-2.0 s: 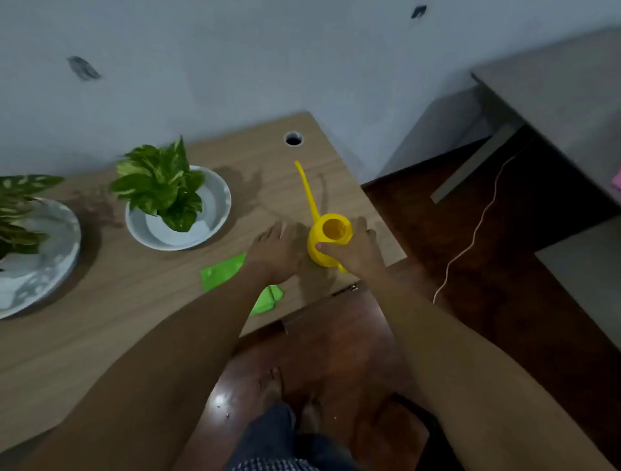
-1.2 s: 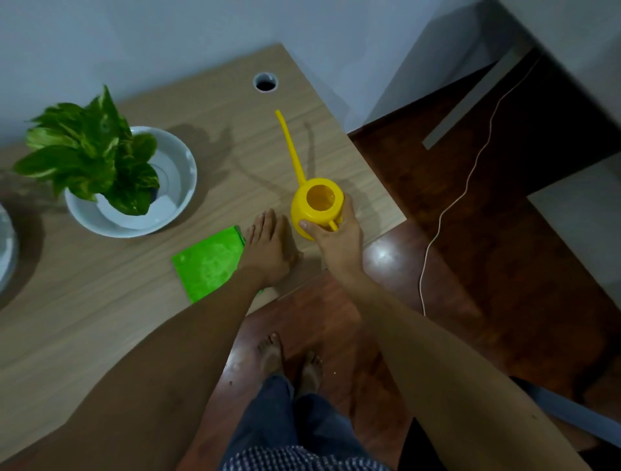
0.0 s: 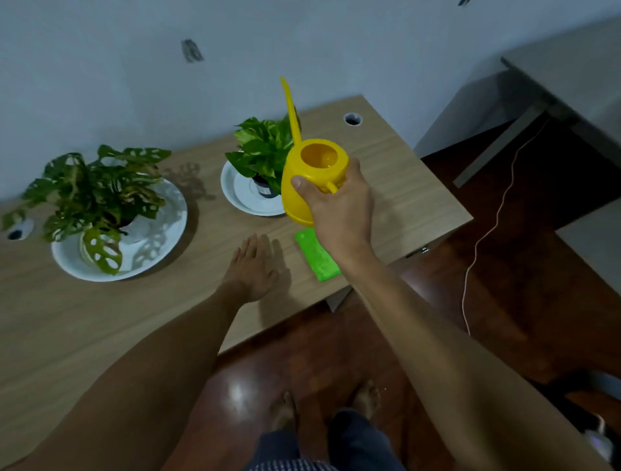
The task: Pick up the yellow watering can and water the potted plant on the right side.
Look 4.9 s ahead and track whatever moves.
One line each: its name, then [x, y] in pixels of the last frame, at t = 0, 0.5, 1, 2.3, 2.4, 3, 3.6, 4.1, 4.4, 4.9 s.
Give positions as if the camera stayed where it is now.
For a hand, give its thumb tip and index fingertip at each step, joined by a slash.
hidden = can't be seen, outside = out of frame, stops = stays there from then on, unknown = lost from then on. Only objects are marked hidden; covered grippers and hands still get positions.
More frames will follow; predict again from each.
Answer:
yellow watering can: [313, 179] [289, 201] [295, 204] [307, 192] [303, 191] [295, 193] [301, 187] [313, 200] [319, 192] [308, 202]
left hand: [278, 268]/[260, 236] [267, 283]/[250, 258] stops
right hand: [296, 176]/[329, 164] [270, 185]/[303, 172] [276, 184]/[304, 177] [282, 168]/[320, 171] [281, 166]/[318, 171] [273, 170]/[305, 169] [277, 163]/[311, 159] [291, 179]/[326, 175] [298, 170]/[336, 168] [286, 182]/[318, 179]

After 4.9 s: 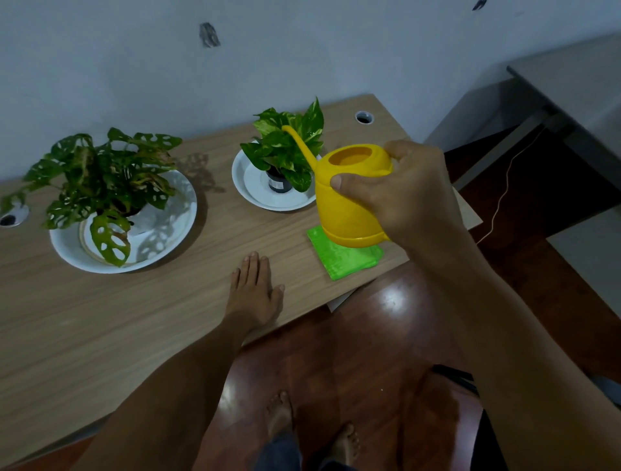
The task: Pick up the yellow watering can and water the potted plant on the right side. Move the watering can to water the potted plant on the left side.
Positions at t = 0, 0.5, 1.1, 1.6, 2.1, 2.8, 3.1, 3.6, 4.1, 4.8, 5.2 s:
yellow watering can: [351, 195] [374, 179] [344, 182] [369, 180] [375, 201] [362, 186] [356, 198] [383, 186] [308, 184] [122, 228] [84, 220]
left hand: [280, 284]/[261, 258] [279, 284]/[261, 258] [279, 284]/[261, 257] [280, 284]/[262, 257] [280, 285]/[262, 258] [280, 285]/[261, 257] [279, 285]/[262, 258] [282, 284]/[262, 255] [232, 295]/[205, 273] [164, 328]/[141, 304] [165, 327]/[140, 304]
right hand: [332, 173]/[362, 171] [355, 154]/[407, 161] [327, 155]/[363, 159] [350, 154]/[396, 156] [357, 173]/[392, 168] [344, 161]/[384, 161] [338, 172]/[373, 172] [367, 161]/[389, 151] [288, 168]/[314, 154] [73, 216]/[110, 190] [39, 205]/[102, 185]

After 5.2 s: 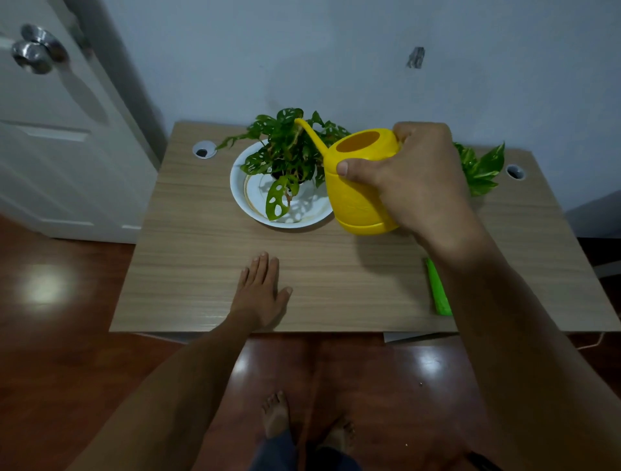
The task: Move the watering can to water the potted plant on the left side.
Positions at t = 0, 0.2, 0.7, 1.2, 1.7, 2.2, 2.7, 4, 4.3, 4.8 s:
yellow watering can: [362, 182] [363, 175] [355, 178] [372, 179] [369, 182] [381, 184] [369, 189] [386, 174] [380, 164] [358, 163]
right hand: [337, 160]/[394, 162] [340, 152]/[399, 153] [331, 155]/[384, 159] [348, 158]/[404, 159] [347, 159]/[404, 162] [357, 162]/[403, 164] [346, 169]/[384, 170] [362, 154]/[423, 153] [359, 139]/[402, 143] [337, 142]/[382, 144]

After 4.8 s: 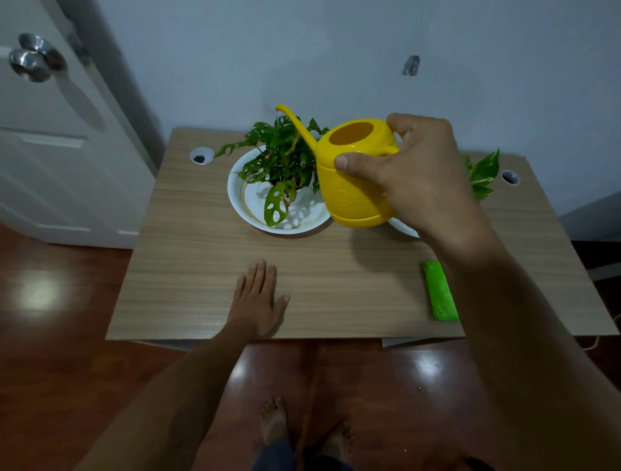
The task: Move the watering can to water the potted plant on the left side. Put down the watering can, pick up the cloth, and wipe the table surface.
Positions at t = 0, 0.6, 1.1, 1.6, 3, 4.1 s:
yellow watering can: [355, 173] [377, 184] [432, 217] [556, 240] [551, 282] [549, 283]
left hand: [285, 293]/[270, 264] [285, 293]/[270, 265] [331, 295]/[314, 263] [445, 300]/[418, 266] [516, 301]/[498, 272] [434, 275]/[432, 260]
right hand: [334, 152]/[378, 154] [356, 157]/[395, 161] [452, 203]/[474, 179] outside [583, 285]/[599, 274] [479, 274]/[476, 261]

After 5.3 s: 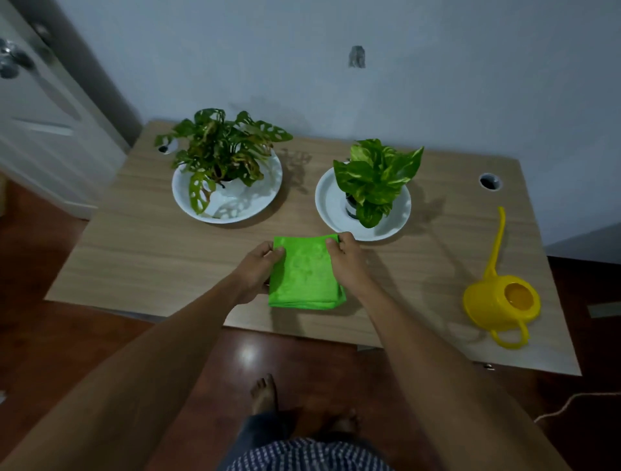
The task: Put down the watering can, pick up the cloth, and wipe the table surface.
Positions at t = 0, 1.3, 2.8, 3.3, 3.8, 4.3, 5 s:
folded green cloth: [306, 272] [292, 209] [299, 182] [269, 233] [197, 244] [157, 211] [164, 158]
left hand: [283, 249]/[286, 252] [244, 261]/[241, 240] [246, 261]/[241, 239] [207, 265]/[202, 241] [134, 246]/[124, 228] [116, 232]/[106, 217] [117, 233]/[106, 216]
right hand: [327, 242]/[331, 245] [277, 209]/[291, 193] [278, 189]/[284, 172] [253, 231]/[264, 217] [180, 248]/[192, 230] [145, 217]/[155, 198] [161, 160]/[177, 147]

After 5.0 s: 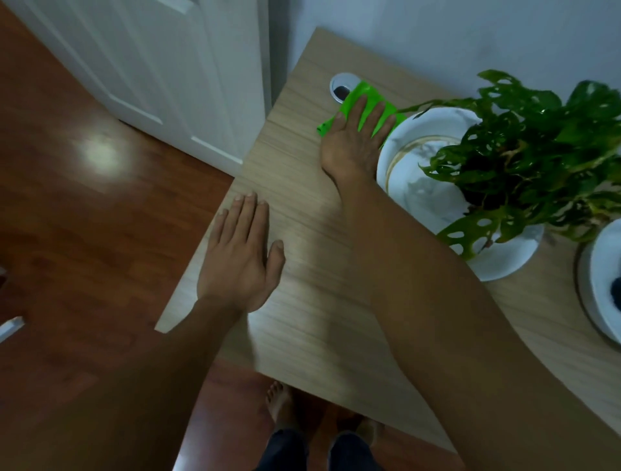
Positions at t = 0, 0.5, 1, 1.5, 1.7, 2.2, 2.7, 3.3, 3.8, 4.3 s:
folded green cloth: [360, 119] [340, 177] [311, 171] [350, 240] [314, 247] [468, 321] [548, 270] [548, 271] [616, 388] outside
left hand: [276, 241]/[257, 201] [270, 240]/[258, 202] [265, 237]/[252, 201] [249, 285]/[234, 251] [251, 287]/[235, 254] [392, 334]/[375, 286] [484, 349]/[465, 305] [487, 349]/[469, 306] [578, 400]/[560, 347] outside/[614, 365]
right hand: [345, 118]/[369, 100] [316, 175]/[332, 148] [280, 179]/[283, 147] [322, 245]/[328, 209] [285, 267]/[281, 230] [438, 330]/[436, 292] [526, 262]/[536, 236] [526, 271]/[532, 243] [589, 388]/[594, 352] outside

